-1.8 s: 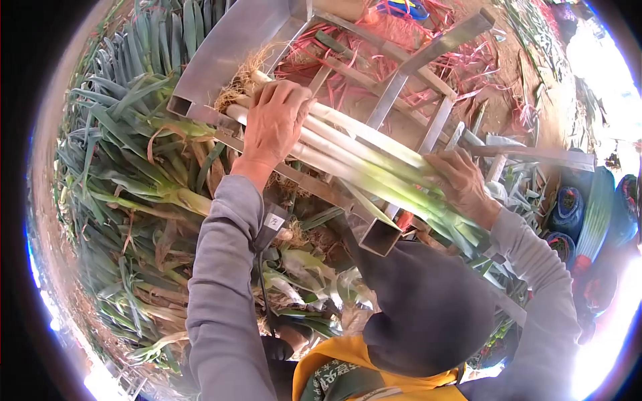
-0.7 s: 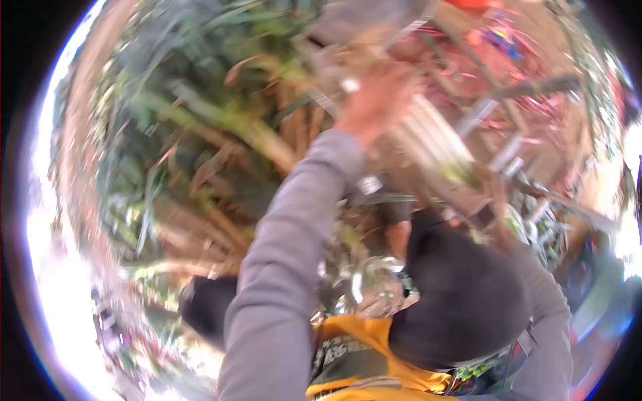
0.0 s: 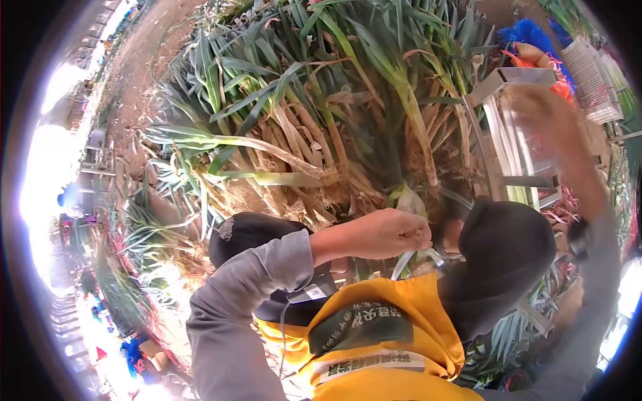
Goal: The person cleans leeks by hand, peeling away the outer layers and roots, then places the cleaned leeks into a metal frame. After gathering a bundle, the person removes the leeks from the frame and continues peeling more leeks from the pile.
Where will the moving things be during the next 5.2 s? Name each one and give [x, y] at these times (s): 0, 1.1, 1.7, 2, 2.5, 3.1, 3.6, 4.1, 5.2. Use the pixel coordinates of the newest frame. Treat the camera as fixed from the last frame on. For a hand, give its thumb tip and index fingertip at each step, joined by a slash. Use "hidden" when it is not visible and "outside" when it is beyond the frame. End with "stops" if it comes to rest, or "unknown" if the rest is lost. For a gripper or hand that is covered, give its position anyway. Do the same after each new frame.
leek with thick brown sheath: [256, 145] [256, 145] [234, 137] [216, 147] [237, 161] [239, 126] [187, 153] stops
loose leek leaf with pale base: [271, 179] [271, 179] [271, 179] [271, 179] [271, 179] [271, 179] [245, 171] [269, 131] hidden
left hand: [426, 240]/[426, 236] [354, 281]/[362, 260] [298, 219]/[303, 215] [216, 135]/[232, 129] [213, 95]/[230, 79] [146, 149]/[154, 138] [134, 163]/[139, 154] [153, 153]/[159, 146] [282, 170]/[281, 145]
right hand: [524, 106]/[515, 95] [368, 150]/[374, 145] [262, 147]/[270, 139] [280, 162]/[285, 170] [317, 190]/[319, 176] [284, 140]/[295, 124] [253, 183]/[250, 172] [273, 154]/[278, 147] [262, 151]/[266, 137]

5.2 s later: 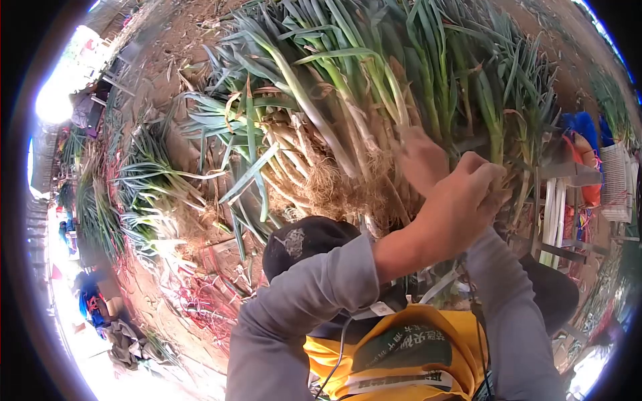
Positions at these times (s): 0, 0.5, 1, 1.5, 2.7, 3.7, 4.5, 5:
long slender curved leek: [398, 100] [379, 93] [408, 121] [540, 196] [485, 123] [462, 151] [470, 160] [447, 145]
left hand: [502, 197]/[497, 170] [495, 200]/[494, 176] [374, 94]/[374, 89] [441, 60]/[458, 61] [474, 108]/[477, 74] [467, 65]/[460, 59] [496, 105]/[475, 46] [450, 41]/[445, 22]
right hand: [396, 146]/[402, 132] [392, 114]/[394, 123] [446, 168]/[442, 176] [552, 311]/[557, 286] [475, 170]/[492, 144] [498, 171]/[489, 165] [489, 147]/[486, 131] [446, 266]/[448, 258]

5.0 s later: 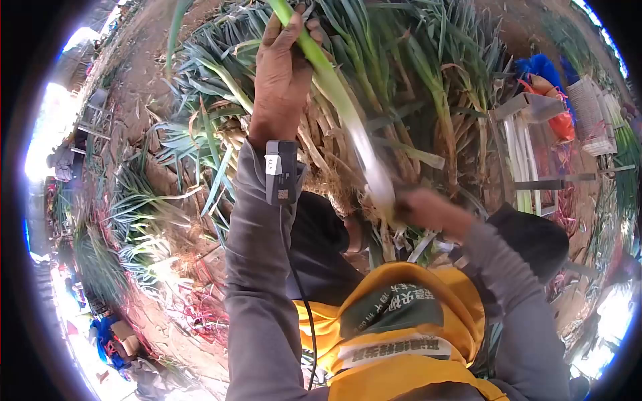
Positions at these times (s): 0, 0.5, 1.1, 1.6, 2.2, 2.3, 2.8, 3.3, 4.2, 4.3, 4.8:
long slender curved leek: [336, 95] [358, 86] [324, 103] [324, 87] [314, 89] [309, 84] [329, 92] [338, 52] hidden hidden [581, 190]
left hand: [298, 17]/[302, 5] [310, 10]/[326, 3] [260, 16]/[280, 10] [266, 64]/[265, 56] [242, 52]/[233, 50] [237, 46]/[234, 48] [263, 62]/[253, 57] [265, 17]/[274, 18] [436, 67]/[438, 70] [454, 84]/[450, 87] [518, 145]/[521, 137]
right hand: [399, 217]/[401, 210] [386, 77]/[380, 69] [455, 171]/[461, 167] [411, 168]/[406, 165] [453, 223]/[451, 209] [433, 199]/[436, 170] [461, 181]/[445, 209] [453, 216]/[449, 199] [609, 80]/[607, 83] unknown

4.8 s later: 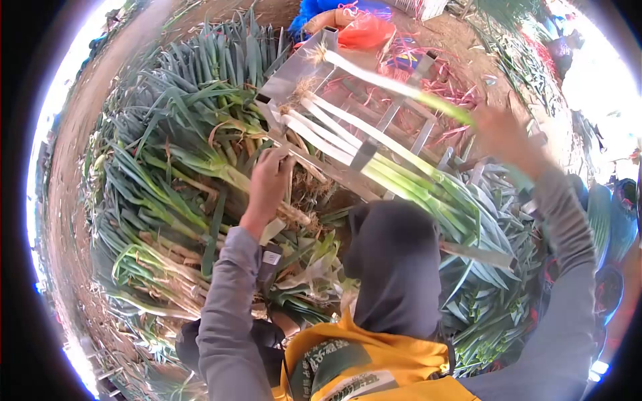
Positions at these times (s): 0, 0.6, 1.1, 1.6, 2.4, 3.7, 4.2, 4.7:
long slender curved leek: [421, 96] [369, 122] [371, 127] [374, 124] [362, 130] hidden hidden hidden
leek with broad fanned leaves: hidden hidden hidden hidden hidden hidden [185, 251] [174, 236]
loose leek leaf with pale base: [239, 253] [239, 253] [239, 253] [239, 253] [239, 253] [205, 241] [214, 270] hidden
left hand: [291, 161]/[289, 147] [341, 114]/[338, 111] [340, 114]/[338, 108] [339, 115]/[339, 109] [334, 127]/[333, 116] [250, 342]/[250, 322] [252, 341]/[250, 322] [242, 335]/[243, 318]
right hand: [480, 131]/[477, 120] [409, 151]/[408, 138] [407, 154]/[408, 146] [417, 151]/[415, 140] [416, 156]/[411, 144] [201, 214]/[204, 206] [203, 263]/[206, 253] [183, 239]/[197, 239]

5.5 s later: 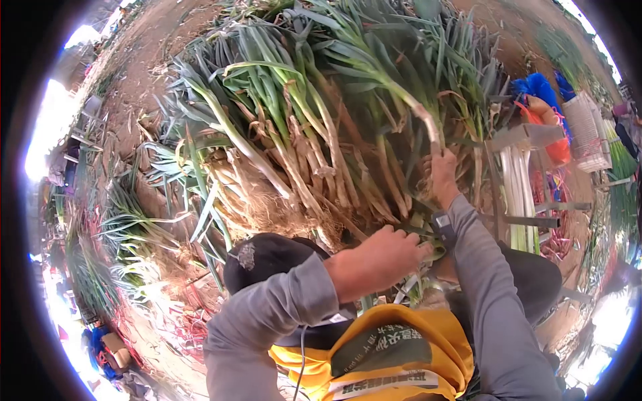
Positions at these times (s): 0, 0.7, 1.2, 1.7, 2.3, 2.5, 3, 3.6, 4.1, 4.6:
leek with broad fanned leaves: [413, 105] [361, 91] [432, 153] [441, 160] [347, 120] [376, 128] [397, 145] [395, 160] [337, 137] [346, 151]
left hand: [408, 266]/[420, 248] [407, 229]/[420, 211] [379, 87]/[390, 90] [441, 64]/[444, 58] [312, 34]/[302, 20] [351, 56]/[344, 39] [352, 68]/[368, 74] [372, 57]/[368, 44] [295, 37]/[285, 24] [313, 52]/[300, 39]
right hand: [435, 141]/[429, 149] [391, 119]/[386, 130] [487, 276]/[484, 253] [452, 139]/[451, 116] [414, 259]/[414, 248] [406, 172]/[415, 143] [391, 99]/[393, 88] [408, 131]/[405, 127] [404, 238]/[405, 219] [368, 182]/[366, 171]

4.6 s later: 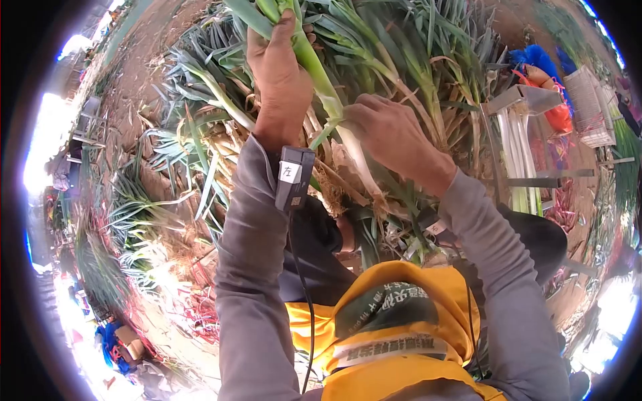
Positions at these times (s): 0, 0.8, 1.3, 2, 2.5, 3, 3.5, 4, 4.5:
leek with broad fanned leaves: [329, 100] [316, 68] [349, 72] [365, 88] [360, 111] [319, 91] [320, 95] [301, 97] [281, 84]
peeled green leek leaf: hidden hidden hidden outside [342, 15] [419, 100] [413, 133] stops
left hand: [289, 15]/[279, 6] [230, 7]/[256, 2] [300, 14]/[302, 8] [310, 7]/[340, 3] [319, 15]/[348, 12] [260, 10]/[269, 7] [243, 9]/[270, 7] [213, 16]/[234, 11] [176, 32]/[204, 21]
right hand: [352, 128]/[349, 118] [326, 93]/[329, 71] [337, 129]/[334, 122] [348, 36]/[346, 29] [339, 61]/[353, 52] [394, 124]/[406, 122] [330, 110]/[326, 75] [393, 230]/[389, 226] [393, 185]/[391, 163]

